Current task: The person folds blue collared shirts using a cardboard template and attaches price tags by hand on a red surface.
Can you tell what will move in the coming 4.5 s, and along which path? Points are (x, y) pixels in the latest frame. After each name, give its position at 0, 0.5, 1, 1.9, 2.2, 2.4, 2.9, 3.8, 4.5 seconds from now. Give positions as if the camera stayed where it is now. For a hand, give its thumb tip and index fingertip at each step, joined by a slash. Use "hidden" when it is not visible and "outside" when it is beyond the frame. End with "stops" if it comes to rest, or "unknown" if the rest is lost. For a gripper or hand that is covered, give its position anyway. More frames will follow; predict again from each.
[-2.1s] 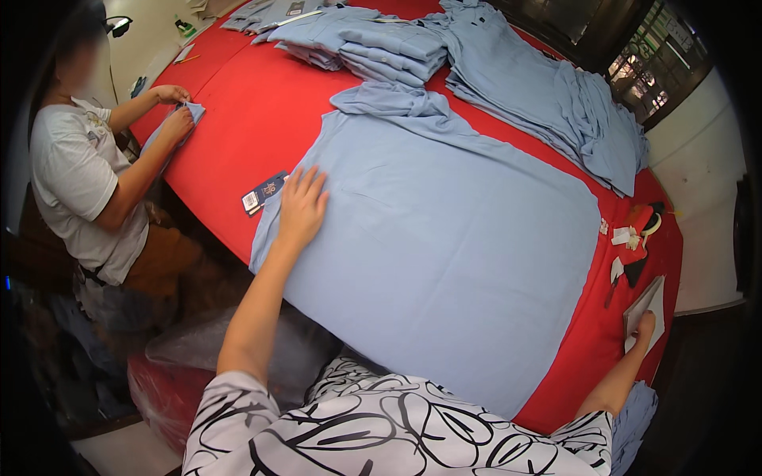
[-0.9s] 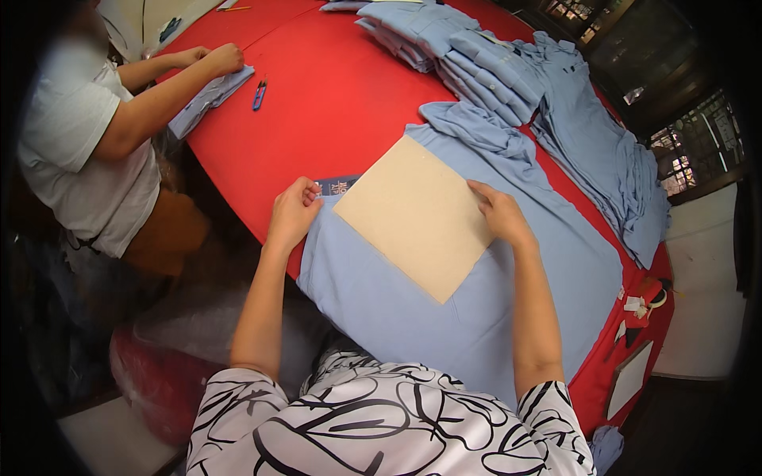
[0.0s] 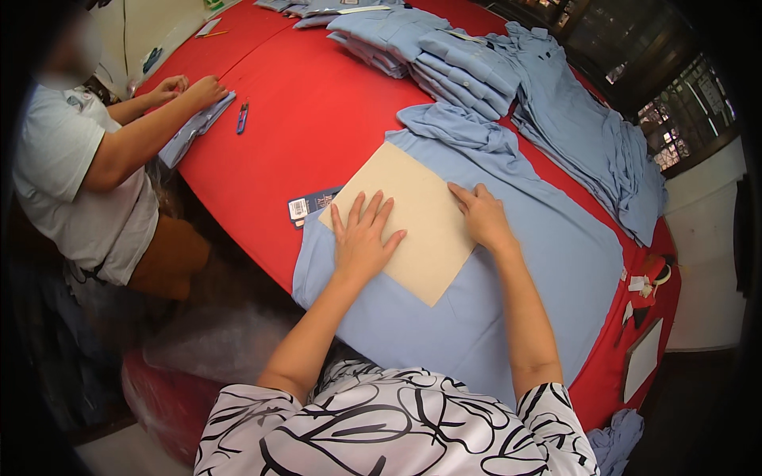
light blue long-sleeved shirt: (467, 280) (467, 280) (463, 279) (472, 298) (475, 309) (476, 314) (467, 310) (466, 321) (467, 319)
cream cardboard sheet: (405, 221) (401, 221) (398, 223) (365, 189) stops
left hand: (401, 232)/(388, 201) (400, 234)/(387, 201) (398, 241)/(381, 203) (373, 220)/(383, 188) (379, 227)/(376, 200) (373, 228)/(372, 198) (367, 235)/(366, 204) (375, 244)/(370, 222) (377, 249)/(374, 222)
right hand: (464, 206)/(455, 188) (462, 197)/(460, 175) (493, 157)/(479, 141) (594, 280)/(594, 266) (580, 380)/(586, 371) (569, 387)/(577, 373) (568, 295)/(584, 286) (479, 369)/(476, 348) (493, 366)/(491, 364)

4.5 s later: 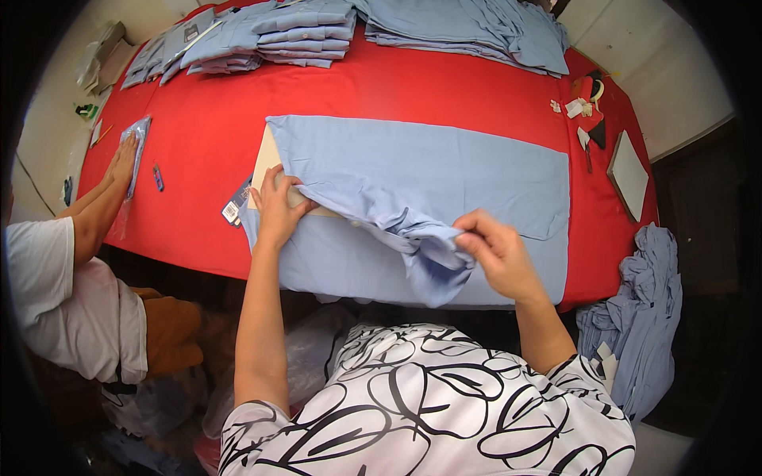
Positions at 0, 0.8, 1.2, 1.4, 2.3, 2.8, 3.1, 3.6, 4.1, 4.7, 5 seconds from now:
light blue long-sleeved shirt: (417, 208) (419, 210) (416, 208) (420, 204) (412, 211) (405, 215) (397, 180) (424, 175) (445, 171) (423, 176) (411, 160)
left hand: (315, 203)/(300, 183) (315, 203)/(303, 173) (314, 205)/(300, 174) (320, 203)/(306, 171) (317, 203)/(301, 175) (309, 195)/(299, 179) (267, 151)/(286, 166) (290, 162)/(291, 147) (281, 148)/(277, 142) (283, 150)/(273, 142) (295, 143)/(286, 136)
right hand: (461, 233)/(459, 232) (386, 316)/(389, 307) (443, 229)/(442, 218) (460, 171)/(465, 157) (446, 320)/(449, 312) (360, 328)/(372, 342) (411, 83)/(376, 89) (513, 263)/(524, 255) (561, 165)/(567, 162) (491, 122)/(494, 103) (346, 80)/(340, 69)

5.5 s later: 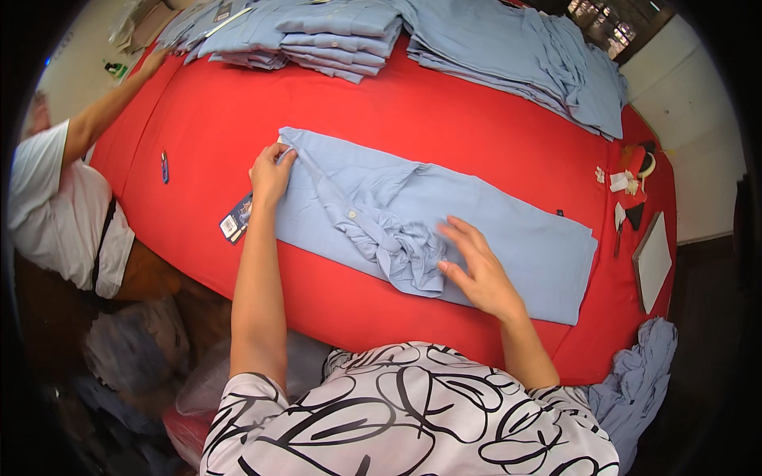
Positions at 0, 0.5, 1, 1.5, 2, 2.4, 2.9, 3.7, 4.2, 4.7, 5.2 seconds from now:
light blue long-sleeved shirt: (429, 228) (432, 228) (436, 229) (438, 232) (441, 231) (447, 232) (449, 230) (414, 223) (405, 223) stops
left hand: (294, 154)/(289, 150) (285, 158)/(286, 159) (337, 184)/(340, 173) (436, 209)/(427, 174) (440, 210)/(428, 172) (446, 210)/(440, 173) (483, 249)/(487, 217) (462, 251)/(451, 244) (429, 276)/(429, 269) (446, 270)/(448, 228) (459, 297)/(482, 256)
right hand: (443, 262)/(439, 236) (465, 259)/(457, 262) (402, 241)/(406, 213) (441, 166)/(444, 164) (603, 197)/(587, 192) (564, 299)/(581, 301) (575, 296)/(586, 285) (539, 221)/(532, 211) (459, 184)/(464, 174) (510, 259)/(519, 252) (521, 216)/(517, 220)

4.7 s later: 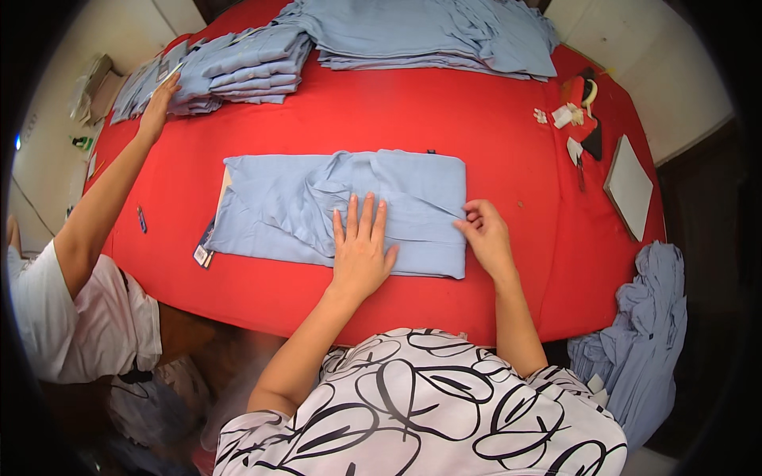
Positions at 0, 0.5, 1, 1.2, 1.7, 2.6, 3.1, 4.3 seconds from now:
light blue long-sleeved shirt: (343, 212) (347, 208) (342, 209) (334, 205) (336, 210) (306, 207) (297, 210) (314, 202)
left hand: (395, 246)/(383, 205) (419, 271)/(426, 224) (403, 245)/(411, 214) (372, 218)/(381, 207) (408, 250)/(403, 214) (314, 191)/(324, 188) (289, 188)/(306, 186) (266, 225)/(251, 216)
right hand: (460, 221)/(468, 212) (458, 176)/(455, 181) (445, 205)/(441, 207) (440, 187)/(434, 190) (458, 199)/(429, 208) (389, 231)/(382, 207) (372, 214)/(376, 209) (369, 200)/(374, 156)

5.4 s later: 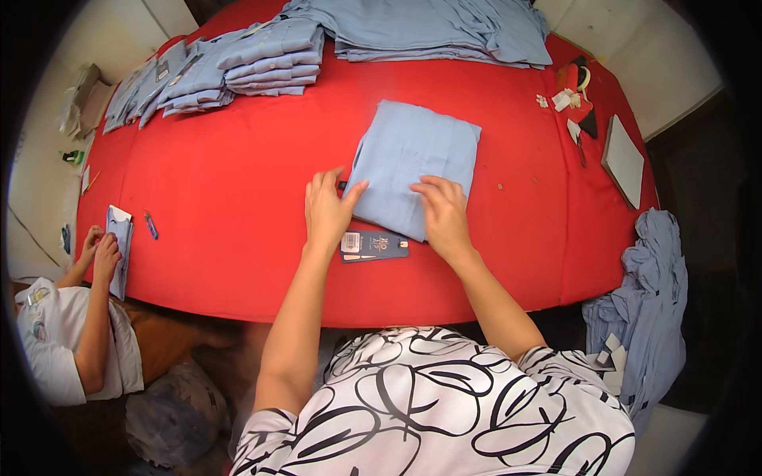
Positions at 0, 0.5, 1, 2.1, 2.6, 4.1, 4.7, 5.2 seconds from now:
light blue long-sleeved shirt: (414, 167) (414, 173) (427, 189) (423, 199) (423, 200) (433, 189) stops
cream cardboard sheet: hidden hidden (416, 235) (447, 138) (420, 135) (434, 126) stops
navy and white hang tag: (374, 245) (374, 245) (388, 253) (430, 202) (430, 202) (442, 195) (462, 195) (432, 200)
left hand: (356, 181)/(339, 172) (350, 204)/(335, 205) (353, 200)/(351, 184) (373, 134)/(365, 139) (382, 129)/(371, 133) (452, 202)/(432, 162) (441, 176)/(428, 169) (427, 189)/(412, 167)
right hand: (422, 199)/(415, 187) (446, 238)/(459, 226) (488, 226)/(479, 221) (387, 135)/(386, 135) (436, 121)/(431, 110) (447, 162)/(446, 164) (458, 175)/(457, 153) (475, 169)/(474, 157)

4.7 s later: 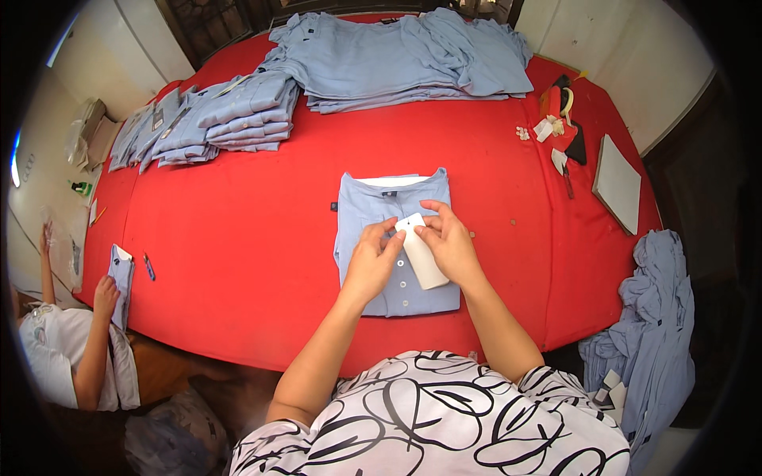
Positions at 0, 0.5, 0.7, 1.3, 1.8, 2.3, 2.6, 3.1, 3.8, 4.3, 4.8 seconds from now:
light blue long-sleeved shirt: (396, 244) (396, 244) (401, 244) (398, 246) (396, 246) (394, 247) (398, 242) (398, 243) (295, 238) (173, 99) (207, 122)
cream cardboard sheet: (393, 181) (393, 181) (393, 181) (394, 183) (392, 187) (395, 190) (400, 185) (396, 186) (272, 178) hidden hidden
navy and white hang tag: (421, 251) (392, 257) (394, 255) (394, 255) (394, 255) (394, 255) (394, 255) (395, 253) (269, 250) (149, 102) (183, 117)
left hand: (401, 231)/(393, 222) (392, 244)/(379, 221) (363, 219)/(348, 195) (342, 194)/(334, 165) (395, 303)/(378, 303) (378, 308)/(367, 303) (342, 238)/(330, 227) (360, 212)/(335, 185) (256, 230)/(255, 191) (146, 91)/(155, 69) (181, 115)/(188, 105)
right hand: (420, 229)/(421, 205) (442, 219)/(442, 205) (455, 205)/(453, 191) (449, 204)/(443, 182) (438, 216)/(439, 190) (436, 214)/(437, 187) (439, 214)/(439, 187) (440, 218)/(440, 187) (338, 205)/(334, 172) (190, 75)/(201, 60) (309, 43)/(312, 39)

